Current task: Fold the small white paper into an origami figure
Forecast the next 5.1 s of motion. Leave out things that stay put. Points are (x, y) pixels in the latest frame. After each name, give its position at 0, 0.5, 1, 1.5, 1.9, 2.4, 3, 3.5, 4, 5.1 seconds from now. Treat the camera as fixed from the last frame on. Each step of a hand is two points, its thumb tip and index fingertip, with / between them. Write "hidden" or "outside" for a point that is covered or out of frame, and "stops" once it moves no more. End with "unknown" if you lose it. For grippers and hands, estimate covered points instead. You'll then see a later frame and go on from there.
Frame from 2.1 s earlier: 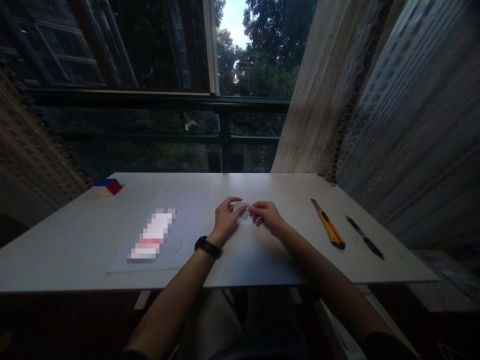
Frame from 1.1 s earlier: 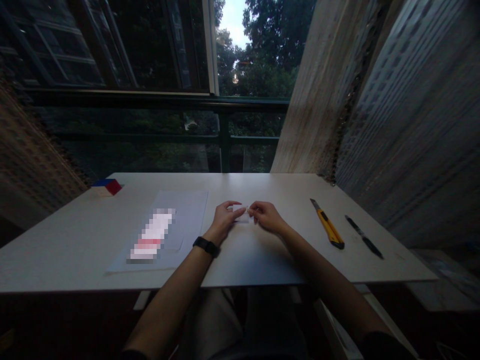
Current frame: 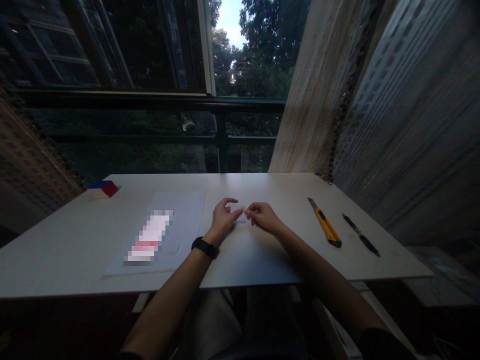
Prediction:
left hand: (245, 210)/(238, 203) (246, 212)/(238, 202) (246, 218)/(239, 206) (250, 224)/(245, 210) (251, 218)/(245, 211) (249, 217)/(244, 216) (247, 215)/(243, 213) (244, 208)/(240, 211) (243, 206)/(239, 209) (248, 206)/(248, 210)
right hand: (244, 212)/(247, 216) (246, 210)/(248, 215) (246, 216)/(249, 217) (246, 222)/(251, 218) (248, 222)/(250, 218) (247, 224)/(248, 213) (245, 223)/(246, 211) (242, 221)/(244, 207) (243, 217)/(244, 207) (246, 212)/(249, 202)

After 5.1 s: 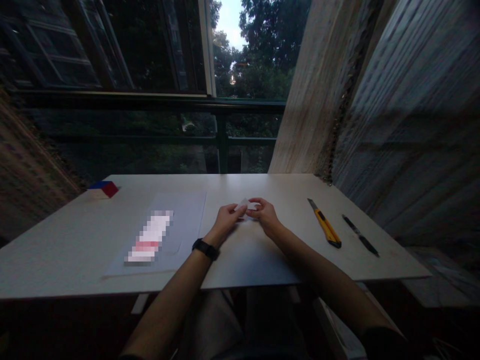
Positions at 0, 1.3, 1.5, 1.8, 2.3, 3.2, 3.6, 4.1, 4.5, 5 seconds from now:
left hand: (249, 207)/(248, 211) (246, 209)/(241, 202) (244, 209)/(240, 202) (243, 208)/(239, 201) (244, 207)/(239, 201) (245, 209)/(244, 209) (248, 212)/(244, 211) (248, 213)/(243, 211) (249, 216)/(245, 210) (249, 217)/(244, 207)
right hand: (246, 213)/(249, 202) (244, 216)/(245, 213) (245, 213)/(245, 212) (245, 209)/(245, 210) (246, 207)/(246, 210) (248, 206)/(250, 209) (249, 206)/(250, 210) (247, 205)/(251, 207) (246, 208)/(248, 202) (246, 219)/(244, 210)

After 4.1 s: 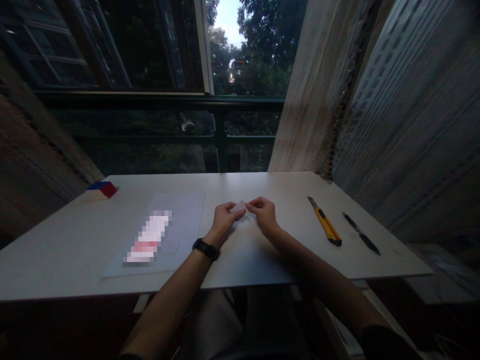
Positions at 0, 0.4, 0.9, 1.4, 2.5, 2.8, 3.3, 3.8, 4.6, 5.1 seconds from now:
small white folded paper: (241, 210) (243, 211) (241, 214) (244, 218) (245, 219) (244, 220) (250, 211) (249, 209) (241, 206) (246, 211)
right hand: (246, 203)/(251, 206) (246, 207)/(247, 201) (245, 218)/(244, 209) (245, 222)/(244, 209) (243, 224)/(239, 207) (244, 221)/(241, 208) (249, 209)/(248, 199) (251, 206)/(253, 199) (247, 206)/(247, 199) (248, 209)/(247, 201)

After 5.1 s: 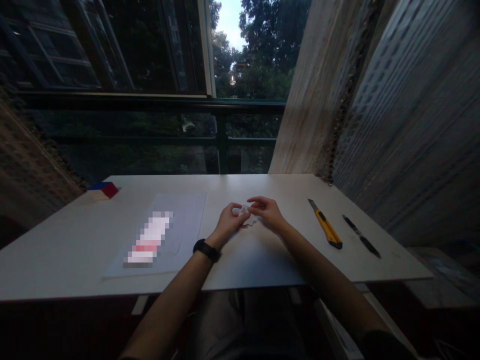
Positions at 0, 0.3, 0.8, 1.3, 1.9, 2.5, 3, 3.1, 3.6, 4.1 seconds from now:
right hand: (248, 211)/(247, 203) (248, 212)/(245, 203) (246, 211)/(245, 197) (243, 219)/(241, 211) (248, 208)/(249, 200) (248, 214)/(245, 206) (247, 212)/(244, 208) (248, 211)/(244, 208) (246, 218)/(245, 214) (247, 215)/(246, 213)

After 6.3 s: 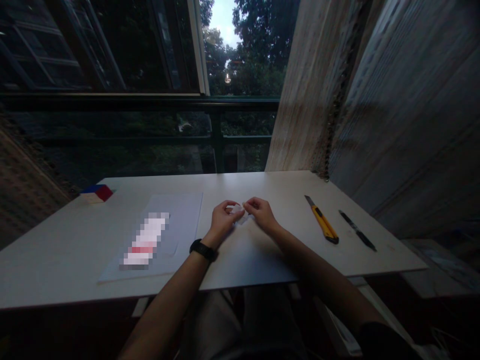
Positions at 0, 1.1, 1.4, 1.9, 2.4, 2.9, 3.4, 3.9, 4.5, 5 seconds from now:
left hand: (247, 213)/(239, 207) (245, 212)/(236, 204) (246, 212)/(237, 205) (244, 209)/(239, 207) (248, 219)/(243, 211) (247, 215)/(241, 204) (248, 213)/(243, 214) (246, 211)/(238, 216) (245, 211)/(241, 218) (245, 212)/(241, 219)
right hand: (243, 205)/(247, 209) (242, 206)/(242, 211) (243, 208)/(243, 210) (246, 204)/(248, 209) (244, 214)/(245, 216) (240, 217)/(240, 209) (243, 222)/(245, 209) (243, 218)/(243, 208) (245, 222)/(242, 209) (242, 222)/(240, 208)

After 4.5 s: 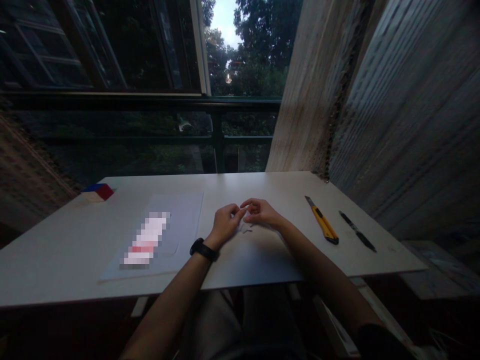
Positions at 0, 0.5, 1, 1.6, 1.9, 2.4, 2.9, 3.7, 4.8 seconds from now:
small white folded paper: (245, 219) (245, 219) (246, 218) (245, 216) (250, 208) (249, 211) (244, 212) (238, 209) (239, 210)
left hand: (245, 211)/(241, 218) (245, 212)/(242, 219) (246, 213)/(244, 218) (246, 211)/(242, 218) (252, 216)/(246, 211) (251, 214)/(247, 216) (248, 212)/(242, 211) (242, 207)/(236, 205) (245, 212)/(235, 205)
right hand: (246, 222)/(243, 209) (243, 222)/(241, 208) (245, 222)/(243, 209) (245, 221)/(243, 210) (249, 209)/(250, 199) (248, 210)/(250, 200) (246, 207)/(247, 203) (244, 211)/(244, 203) (244, 207)/(244, 207)

